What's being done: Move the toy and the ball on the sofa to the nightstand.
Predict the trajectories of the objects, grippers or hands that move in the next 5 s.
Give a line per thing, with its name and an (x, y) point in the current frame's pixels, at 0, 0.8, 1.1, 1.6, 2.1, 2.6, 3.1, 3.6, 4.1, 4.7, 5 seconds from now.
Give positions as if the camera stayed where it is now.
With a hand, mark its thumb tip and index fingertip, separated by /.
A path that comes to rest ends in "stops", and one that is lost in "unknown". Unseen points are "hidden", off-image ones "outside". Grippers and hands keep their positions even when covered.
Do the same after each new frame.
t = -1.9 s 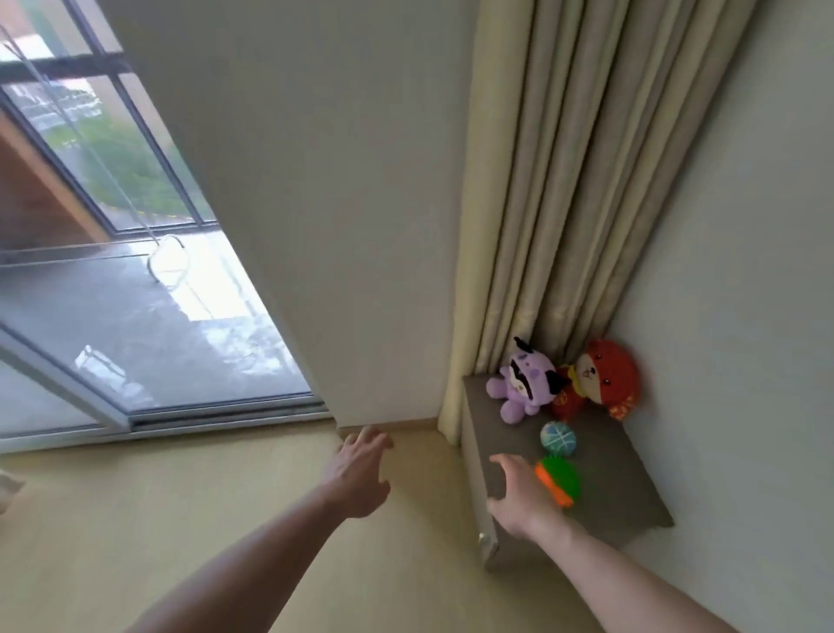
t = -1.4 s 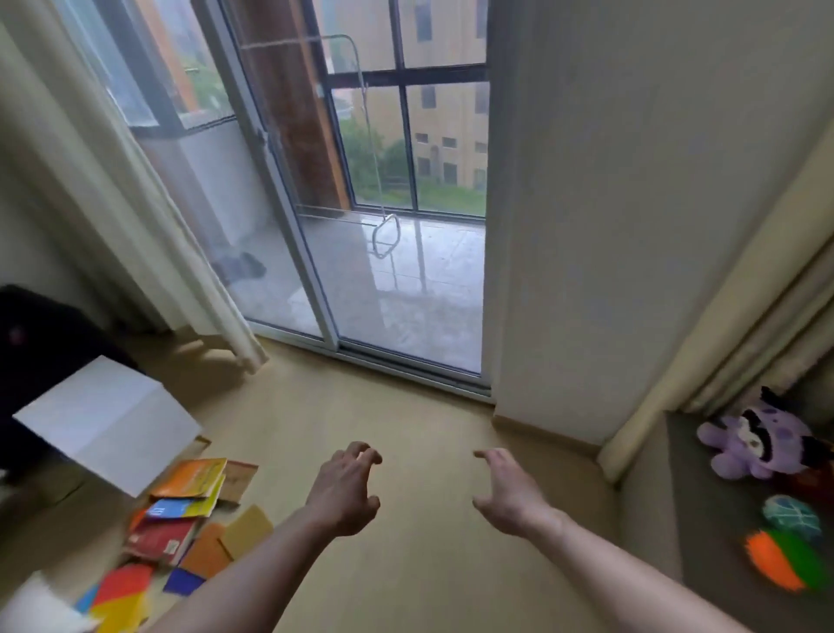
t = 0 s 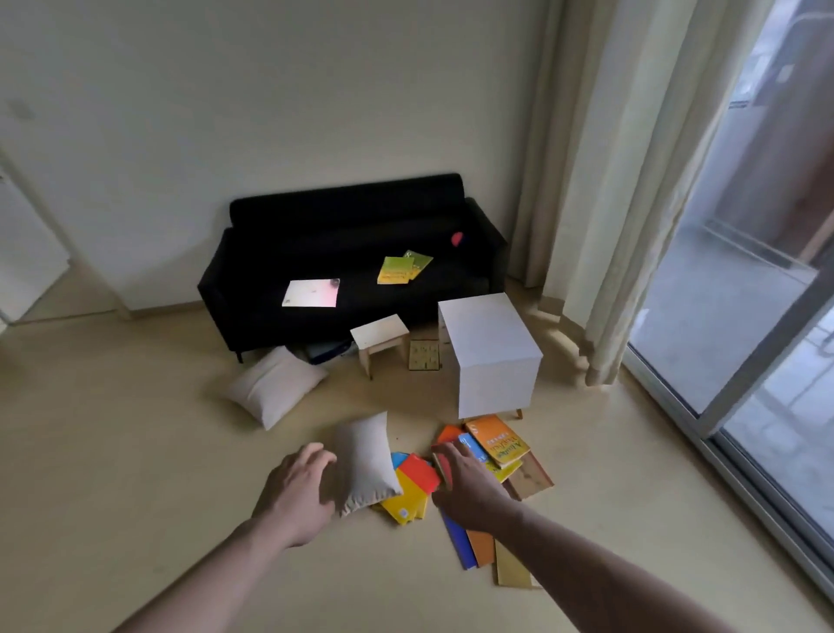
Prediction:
left hand: (334, 498)/(335, 460) (239, 371)/(247, 347) (224, 324)/(230, 306) (240, 278)/(247, 264) (257, 252)/(267, 243) (296, 226)/(306, 219) (332, 215)/(340, 209) (365, 207)/(371, 203) (392, 236)/(394, 232) (403, 272)/(406, 256) (403, 272)/(407, 255)
right hand: (438, 496)/(435, 451) (304, 371)/(313, 344) (289, 329)/(297, 310) (299, 280)/(304, 264) (297, 253)/(308, 241) (333, 236)/(345, 228) (377, 217)/(385, 208) (401, 202)/(410, 196) (432, 222)/(438, 217) (447, 244)/(455, 233) (446, 248)/(453, 236)

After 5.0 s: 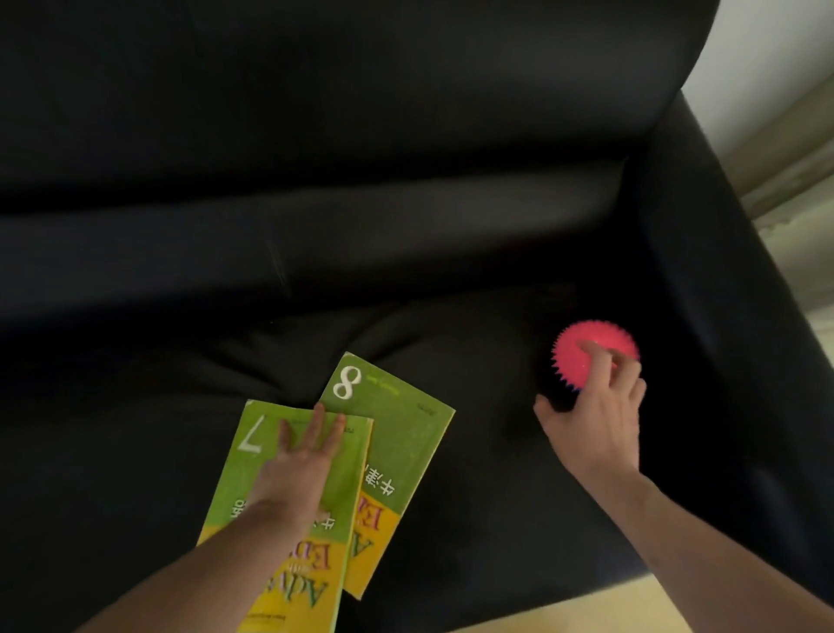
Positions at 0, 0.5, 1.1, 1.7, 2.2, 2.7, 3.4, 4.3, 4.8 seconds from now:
pink and blue spiky ball: (594, 356) (589, 413) outside hidden hidden hidden hidden hidden hidden
left hand: (326, 498)/(346, 402) (326, 506)/(349, 406) outside/(204, 624) unknown
right hand: (538, 403)/(585, 350) (557, 444)/(625, 405) outside unknown

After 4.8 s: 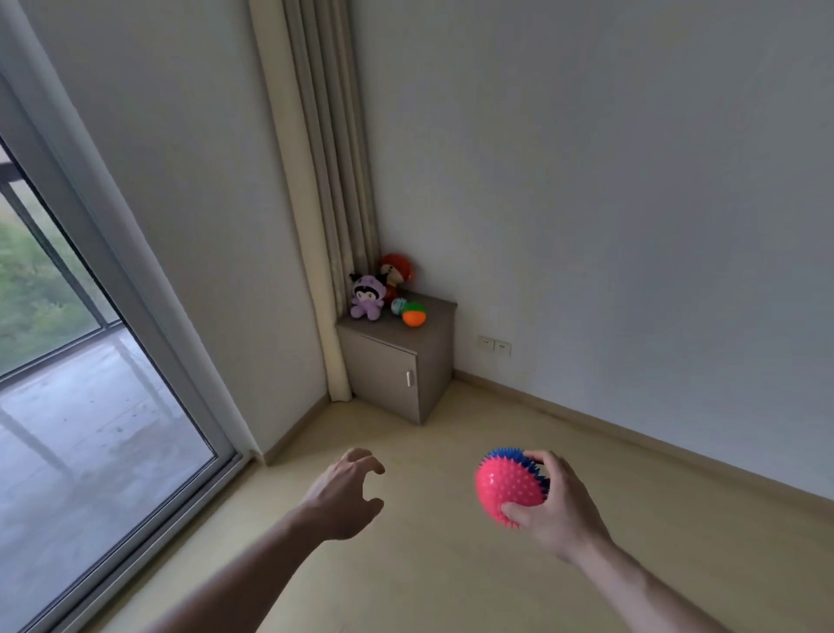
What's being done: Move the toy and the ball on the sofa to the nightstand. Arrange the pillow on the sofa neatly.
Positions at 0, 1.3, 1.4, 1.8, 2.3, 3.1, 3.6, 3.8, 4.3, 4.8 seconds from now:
pink and blue spiky ball: (512, 487) (412, 293) (407, 288) (397, 289) (391, 302) (394, 307) (394, 307) (394, 307) hidden hidden
left hand: (381, 502)/(383, 470) (359, 300)/(353, 293) (359, 298)/(352, 292) (355, 293)/(346, 291) (346, 297)/(337, 297) (355, 299)/(345, 302) (345, 335)/(330, 344) (354, 360)/(335, 371) (407, 466)/(384, 490) outside
right hand: (502, 514)/(519, 461) (406, 296)/(412, 281) (400, 288)/(407, 276) (391, 286)/(396, 280) (387, 297)/(391, 291) (390, 297)/(383, 292) (352, 312)/(337, 314) (353, 326)/(334, 330) (380, 402)/(352, 416) (380, 570)/(337, 607)

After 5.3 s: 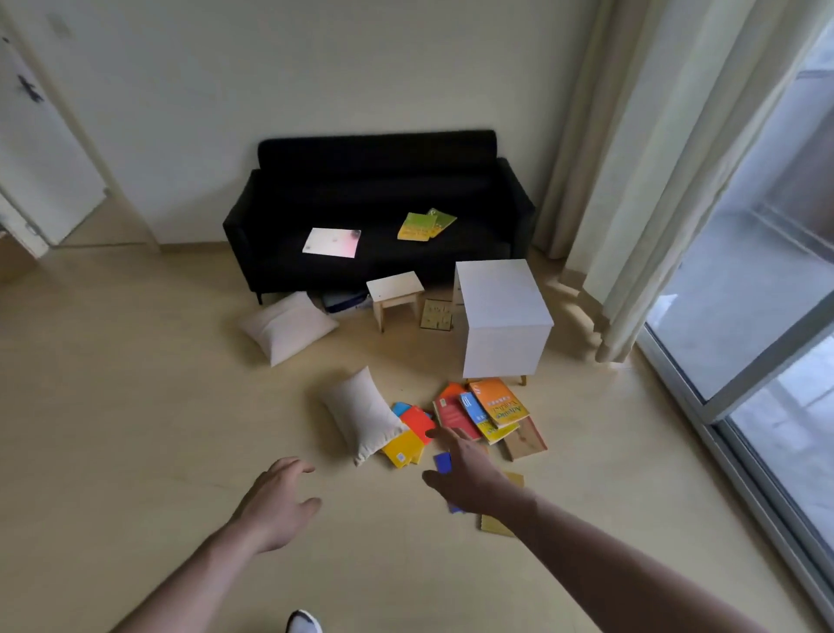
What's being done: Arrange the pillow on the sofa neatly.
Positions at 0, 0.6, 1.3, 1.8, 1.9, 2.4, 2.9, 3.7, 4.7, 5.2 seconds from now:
white open-front nightstand: (502, 313) (502, 313) (502, 313) (502, 313) (502, 313) (502, 313) (502, 313) (498, 330) (537, 324) (556, 324)
left hand: (316, 498)/(309, 468) (246, 369)/(252, 353) (288, 266)/(293, 259) (333, 235)/(342, 232) (341, 230)/(351, 229) (401, 216)/(413, 215) (458, 228)/(470, 230) (462, 278)/(482, 263) (498, 264)/(516, 250) (515, 260)/(533, 247)
right hand: (427, 474)/(432, 430) (339, 391)/(357, 366) (349, 285)/(361, 276) (373, 256)/(390, 254) (379, 253)/(396, 252) (429, 246)/(449, 248) (471, 254)/(491, 262) (469, 299)/(502, 314) (511, 287)/(549, 295) (529, 279)/(565, 284)

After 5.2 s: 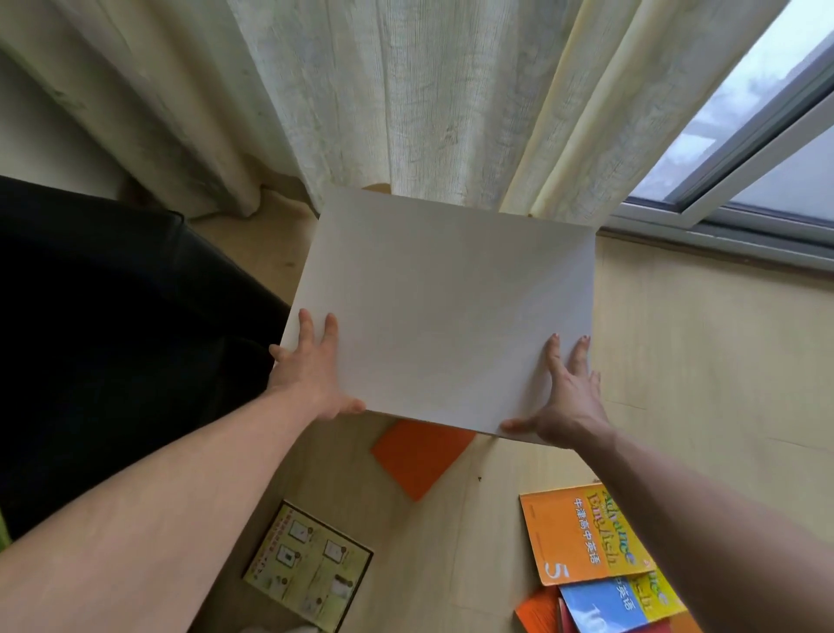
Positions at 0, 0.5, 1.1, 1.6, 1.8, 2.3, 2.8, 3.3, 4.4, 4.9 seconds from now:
white open-front nightstand: (443, 313) (442, 302) (440, 290) (451, 265) stops
left hand: (363, 403)/(331, 312) (363, 375)/(332, 286) (365, 363)/(332, 275) (352, 456)/(344, 400) outside/(289, 561) outside outside outside outside outside/(313, 617)
right hand: (497, 423)/(559, 330) (491, 396)/(556, 304) (495, 386)/(558, 296) (488, 460)/(518, 409) (420, 596)/(427, 520) outside outside outside outside outside/(462, 620)

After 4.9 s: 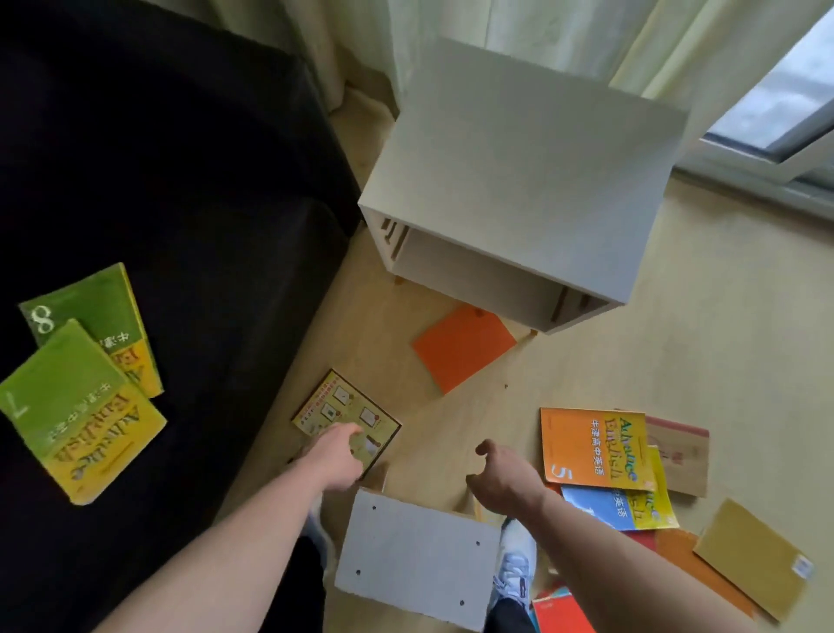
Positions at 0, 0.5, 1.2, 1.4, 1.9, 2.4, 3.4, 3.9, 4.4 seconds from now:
left hand: (355, 464)/(361, 424) (290, 355)/(301, 334) (320, 353)/(327, 334) (329, 344)/(339, 332) (322, 321)/(341, 301) (332, 322)/(350, 301) (308, 347)/(318, 325) (300, 379)/(306, 354) (291, 374)/(295, 358)
right hand: (475, 477)/(482, 449) (372, 358)/(392, 341) (366, 332)/(368, 316) (376, 329)/(377, 313) (377, 318)/(377, 299) (392, 323)/(391, 301) (369, 336)/(359, 313) (357, 358)/(344, 339) (340, 356)/(326, 336)

